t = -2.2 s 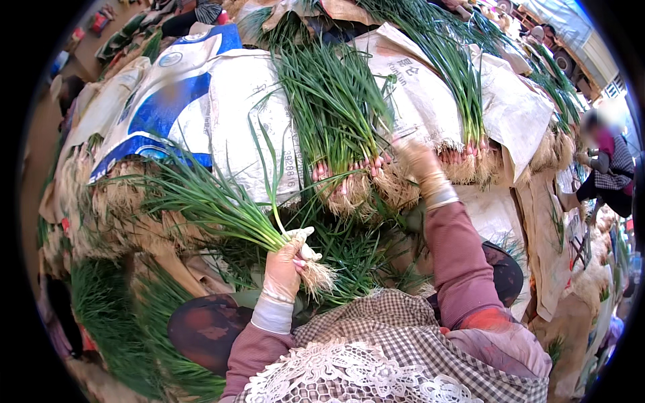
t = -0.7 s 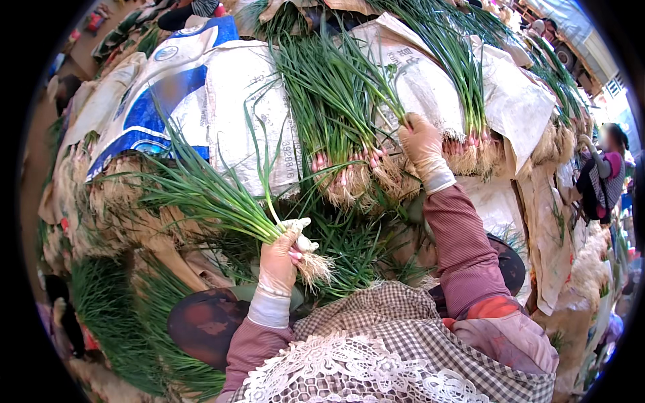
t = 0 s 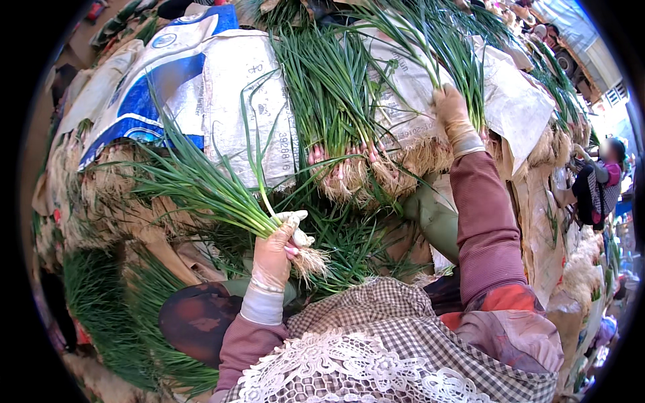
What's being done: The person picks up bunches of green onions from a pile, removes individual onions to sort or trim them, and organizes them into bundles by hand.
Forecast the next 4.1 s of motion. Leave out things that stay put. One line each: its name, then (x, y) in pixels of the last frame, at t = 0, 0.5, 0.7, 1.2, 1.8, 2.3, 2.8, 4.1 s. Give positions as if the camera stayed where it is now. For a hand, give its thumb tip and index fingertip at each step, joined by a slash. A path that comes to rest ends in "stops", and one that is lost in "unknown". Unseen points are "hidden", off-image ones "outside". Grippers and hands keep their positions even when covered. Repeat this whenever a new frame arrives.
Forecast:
large bunch of green onions: (224, 199) (218, 203) (219, 204) (215, 205) (234, 205) (243, 211) (229, 206) (256, 211)
small sprig of green onions: (421, 54) (422, 98) stops
left hand: (293, 220)/(300, 215) (287, 221)/(295, 217) (288, 220)/(295, 216) (288, 222)/(294, 218) (303, 226)/(311, 224) (299, 230)/(308, 236) (288, 225)/(296, 220) (307, 234)/(317, 233)
right hand: (430, 93)/(432, 93) (378, 123)/(375, 121) (349, 163)/(354, 158) (360, 142)/(364, 138) (311, 227)/(312, 225) (315, 210)/(322, 210) (321, 173)/(321, 180) (337, 237)/(344, 232)

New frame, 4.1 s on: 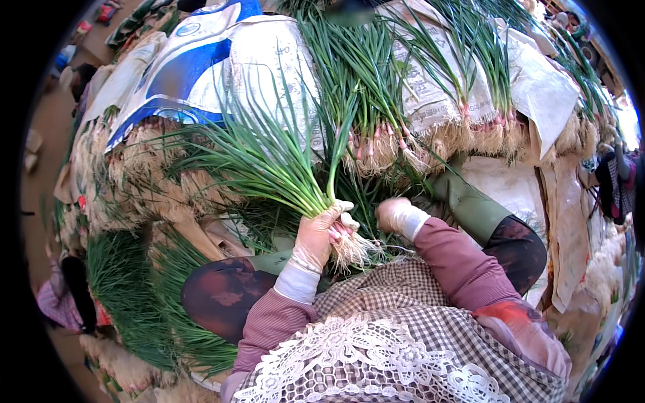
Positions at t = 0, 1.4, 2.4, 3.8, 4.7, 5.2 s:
large bunch of green onions: (287, 181) (285, 172) (286, 178) (335, 179) (520, 292) (499, 278)
left hand: (338, 205)/(348, 205) (336, 200)/(342, 193) (347, 209)/(346, 206) (346, 201)/(347, 197) (359, 165)/(367, 167) (359, 171)/(366, 172)
right hand: (367, 213)/(374, 209) (344, 131)/(346, 131) (338, 182)/(348, 178) (340, 205)/(340, 179) (509, 291)/(510, 296) (479, 278)/(481, 286)

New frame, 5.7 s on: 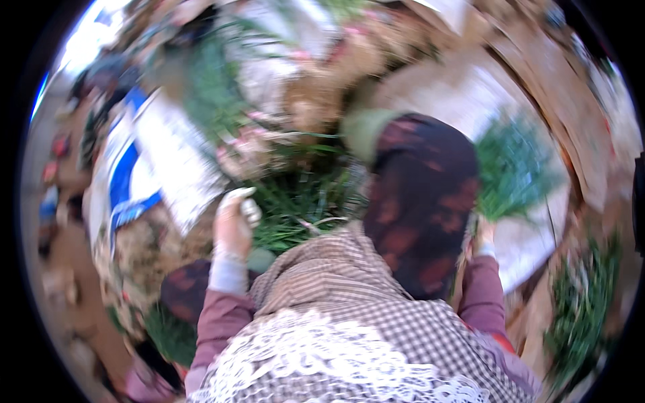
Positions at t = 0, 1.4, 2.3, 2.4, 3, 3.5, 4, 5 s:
bunch of green onions: hidden hidden (211, 173) (214, 177) (220, 174) (226, 171) (226, 181) (193, 181)
left hand: (241, 192)/(250, 190) (259, 224)/(267, 223) (248, 200)/(262, 198) (249, 197)/(265, 188) (249, 203)/(261, 202) (257, 193)/(269, 183) (252, 200)/(262, 197) (228, 203)/(241, 196)
right hand: (486, 213)/(488, 214) (281, 126)/(290, 118) (268, 134)/(277, 128) (266, 171)/(274, 164) (122, 192)/(111, 180) (69, 247)/(53, 241) (109, 223)/(98, 217) (281, 125)/(296, 119)

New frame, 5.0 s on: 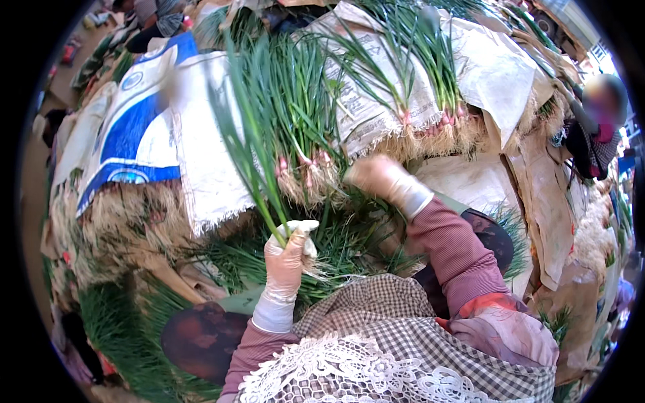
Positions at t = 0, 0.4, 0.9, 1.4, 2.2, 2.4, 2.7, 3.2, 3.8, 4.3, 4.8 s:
small sprig of green onions: (391, 86) (391, 66) (300, 169) (299, 173) (332, 167) (307, 164) (258, 161) hidden hidden hidden hidden
bunch of green onions: (260, 181) (253, 177) (262, 178) (270, 193) (263, 203) (269, 200) (244, 199) (231, 202) (235, 210) (236, 203) (240, 206)
left hand: (304, 225)/(314, 222) (304, 214)/(317, 215) (309, 212)/(323, 208) (310, 227)/(320, 228) (287, 248)/(321, 242) (288, 235)/(318, 233) (272, 236)/(300, 237) (294, 227)/(310, 228) (285, 230)/(300, 234) (288, 231)/(303, 228) (292, 226)/(301, 234)
right hand: (359, 166)/(365, 165) (394, 97)/(396, 98) (326, 220)/(319, 221) (308, 204)/(325, 206) (307, 177)/(291, 198) (297, 224)/(303, 220) (325, 217)/(330, 210) (306, 154)/(313, 154) (279, 200)/(281, 214) (289, 163)/(297, 153) (298, 238)/(315, 226)

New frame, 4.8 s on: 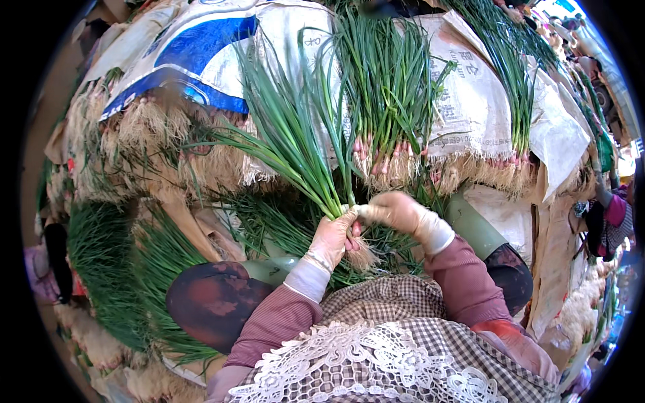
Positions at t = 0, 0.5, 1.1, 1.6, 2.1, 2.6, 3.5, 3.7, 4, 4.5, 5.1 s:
bunch of green onions: (307, 166) (316, 170) (323, 167) (298, 161) (293, 159) (287, 161) (309, 171) (311, 175) (309, 171) (321, 178) (310, 180)
left hand: (357, 204)/(362, 216) (366, 221)/(375, 212) (362, 218)/(369, 215) (345, 204)/(356, 203) (343, 203)/(354, 205) (333, 201)/(347, 202) (362, 214)/(365, 218) (363, 219)/(362, 221) (354, 211)/(354, 217) (364, 219)/(376, 214) (350, 215)/(364, 213)
right hand: (362, 219)/(375, 211) (364, 195)/(361, 208) (367, 181)/(361, 186) (481, 127)/(483, 124) (432, 117)/(432, 95) (419, 147)/(418, 138) (373, 189)/(379, 192) (369, 200)/(359, 199) (358, 223)/(360, 223) (416, 131)/(405, 136) (349, 261)/(353, 252)

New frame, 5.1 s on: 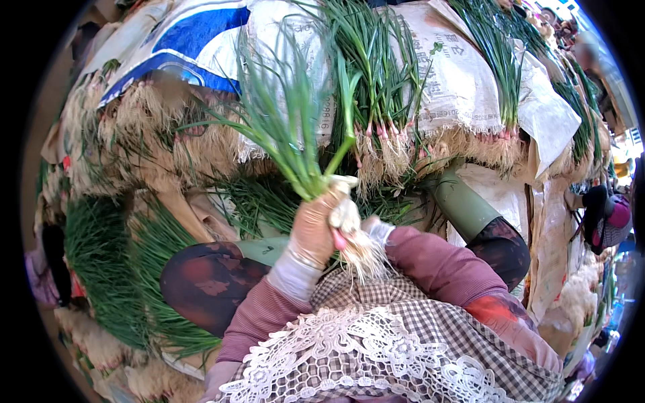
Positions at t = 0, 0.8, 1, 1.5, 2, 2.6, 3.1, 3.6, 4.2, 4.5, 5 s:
bunch of green onions: (297, 151) (292, 152) (298, 155) (290, 155) (293, 144) (280, 146) (297, 146) (301, 148) (313, 148) (289, 141) (310, 147)
left hand: (337, 183)/(351, 181) (330, 179)/(339, 184) (332, 182)/(337, 201) (324, 182)/(331, 194) (329, 176)/(344, 173) (326, 171)/(342, 174) (333, 176)/(341, 192) (333, 178)/(338, 196) (350, 191)/(362, 193) (331, 172)/(344, 178) (342, 183)/(346, 193)
right hand: (342, 241)/(346, 233) (361, 206)/(363, 201) (346, 159)/(338, 166) (355, 178)/(363, 175) (404, 193)/(402, 192) (358, 167)/(364, 166) (344, 167)/(351, 172) (346, 169)/(338, 175) (370, 141)/(380, 141) (370, 158)/(376, 159) (344, 181)/(344, 186)

